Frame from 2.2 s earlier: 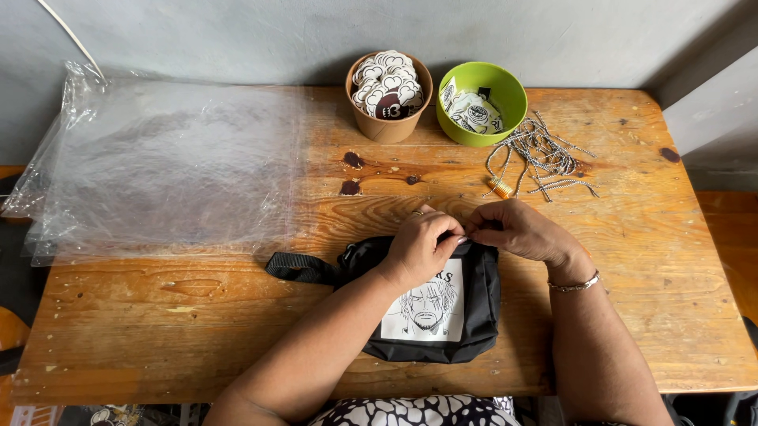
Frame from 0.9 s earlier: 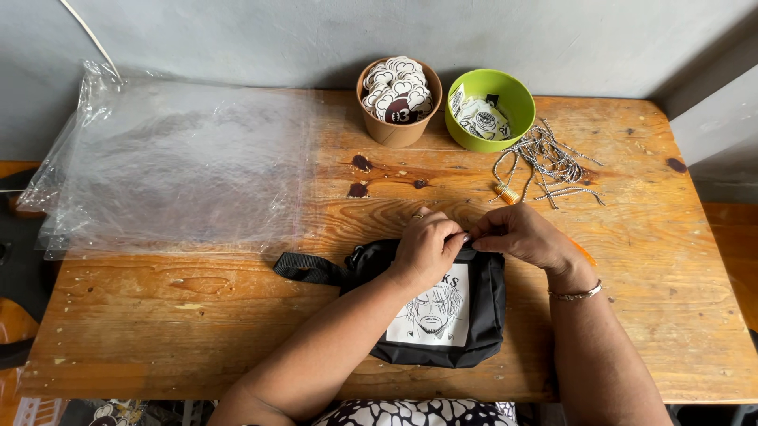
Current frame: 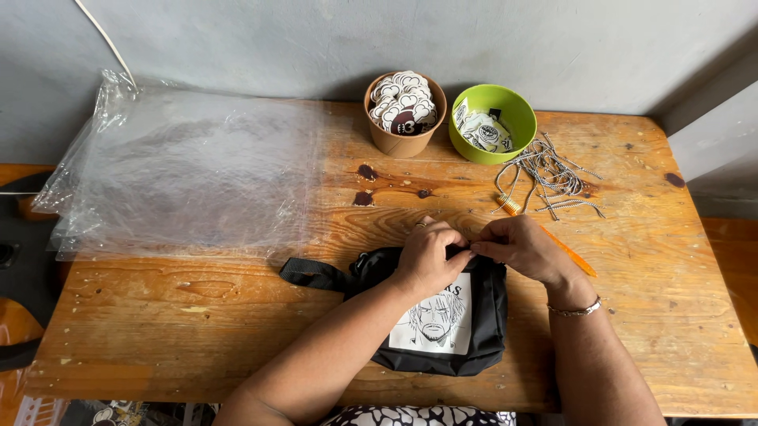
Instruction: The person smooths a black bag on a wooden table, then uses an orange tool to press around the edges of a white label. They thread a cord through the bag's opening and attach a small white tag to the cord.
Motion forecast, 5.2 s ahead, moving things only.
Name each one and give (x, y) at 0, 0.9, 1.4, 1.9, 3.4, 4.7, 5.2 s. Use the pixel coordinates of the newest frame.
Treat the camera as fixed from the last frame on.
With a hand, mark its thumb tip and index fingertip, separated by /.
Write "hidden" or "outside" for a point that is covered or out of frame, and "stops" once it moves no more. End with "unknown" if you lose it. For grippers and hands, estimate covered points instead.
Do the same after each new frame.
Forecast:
right hand: (475, 249)/(476, 251) (478, 250)/(472, 250) (475, 252)/(475, 252) (478, 250)/(478, 248) (480, 254)/(477, 234) stops

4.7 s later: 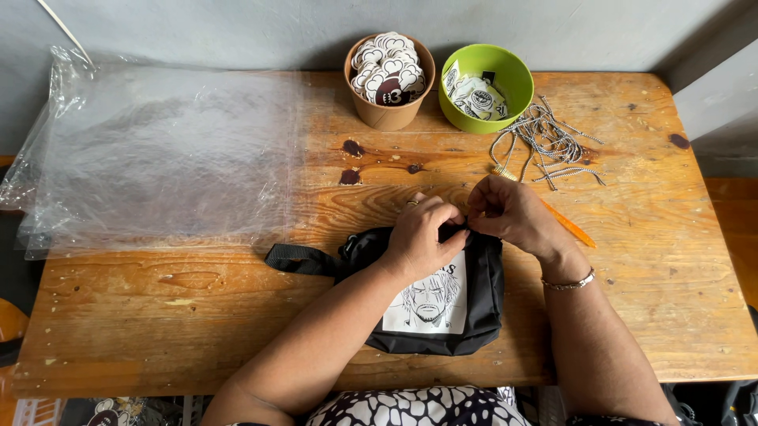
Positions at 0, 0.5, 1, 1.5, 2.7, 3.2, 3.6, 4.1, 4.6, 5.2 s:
thin cord: hidden hidden hidden hidden hidden (466, 223) (467, 223) (470, 224) (481, 225) (471, 203)
left hand: (469, 232)/(458, 224) (466, 233)/(462, 224) (464, 231)/(463, 225) (464, 232)/(463, 225) (460, 228)/(458, 224) (460, 227)/(455, 223) (463, 228)/(461, 224) (463, 221)/(456, 219) (460, 219)/(454, 220) (450, 206)/(441, 212)
right hand: (472, 226)/(470, 207) (468, 230)/(469, 209) (469, 229)/(470, 209) (472, 228)/(470, 209) (469, 230)/(472, 209) (470, 228)/(471, 210) (470, 226)/(470, 209) (475, 231)/(472, 221) (480, 231)/(473, 219) (472, 208)/(471, 220)

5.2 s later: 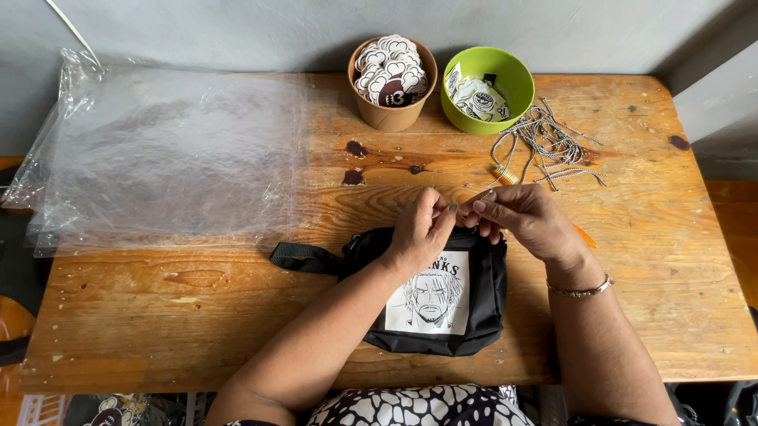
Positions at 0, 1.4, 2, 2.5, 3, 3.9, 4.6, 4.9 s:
black pouch with white Shanks label: (426, 291) (417, 288) (412, 276) stops
thin cord: (473, 202) (437, 207) (441, 204) (436, 204) (434, 208) (437, 206) (438, 198) (446, 194)
brown and white skull-and-crossbones tag: hidden hidden hidden hidden hidden (405, 117) (408, 183) (421, 188)
left hand: (452, 206)/(443, 212) (422, 207)/(419, 214) (376, 188)/(372, 192) (394, 98)/(392, 94) (394, 86)/(390, 67) (384, 109)/(364, 76) (409, 173)/(408, 161) (421, 174)/(414, 166)
right hand: (474, 207)/(473, 218) (437, 214)/(438, 216) (434, 204)/(437, 205) (433, 208)/(436, 207) (425, 210)/(431, 209) (430, 209)/(433, 207) (438, 205)/(438, 204) (444, 201)/(444, 200)

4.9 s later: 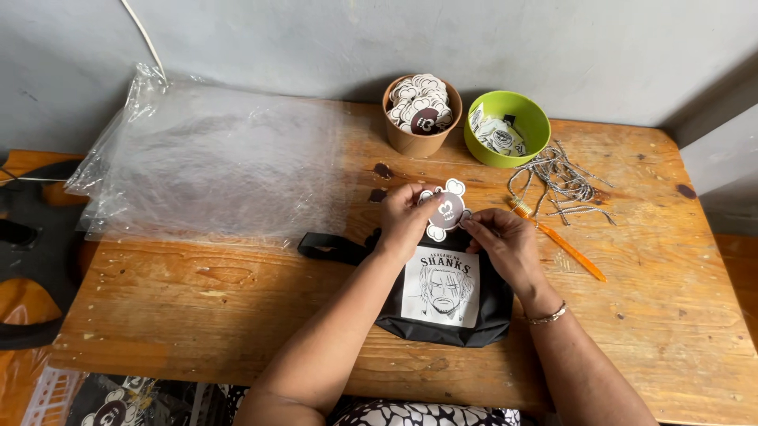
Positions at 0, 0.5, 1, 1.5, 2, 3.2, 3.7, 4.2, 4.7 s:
black pouch with white Shanks label: (437, 288) (437, 288) (437, 288) (437, 288) (437, 288) (437, 288) (437, 288) (452, 313) (452, 317)
brown and white skull-and-crossbones tag: (444, 209) (443, 235) (457, 213) (462, 218) (464, 218) (462, 226) (463, 227) (466, 246) (469, 266)
left hand: (445, 196)/(439, 189) (449, 222)/(448, 215) (454, 212)/(466, 201) (458, 216)/(473, 212) (460, 215)/(474, 209) (475, 216)/(477, 216) (467, 228)/(469, 219) (481, 226)/(491, 218) (487, 224)/(474, 227)
right hand: (464, 224)/(465, 223) (467, 227)/(466, 225) (465, 226)/(467, 226) (468, 219)/(469, 223) (471, 217)/(472, 220) (469, 220)/(474, 218) (470, 219)/(474, 218) (476, 220)/(477, 216) (467, 239)/(471, 233)

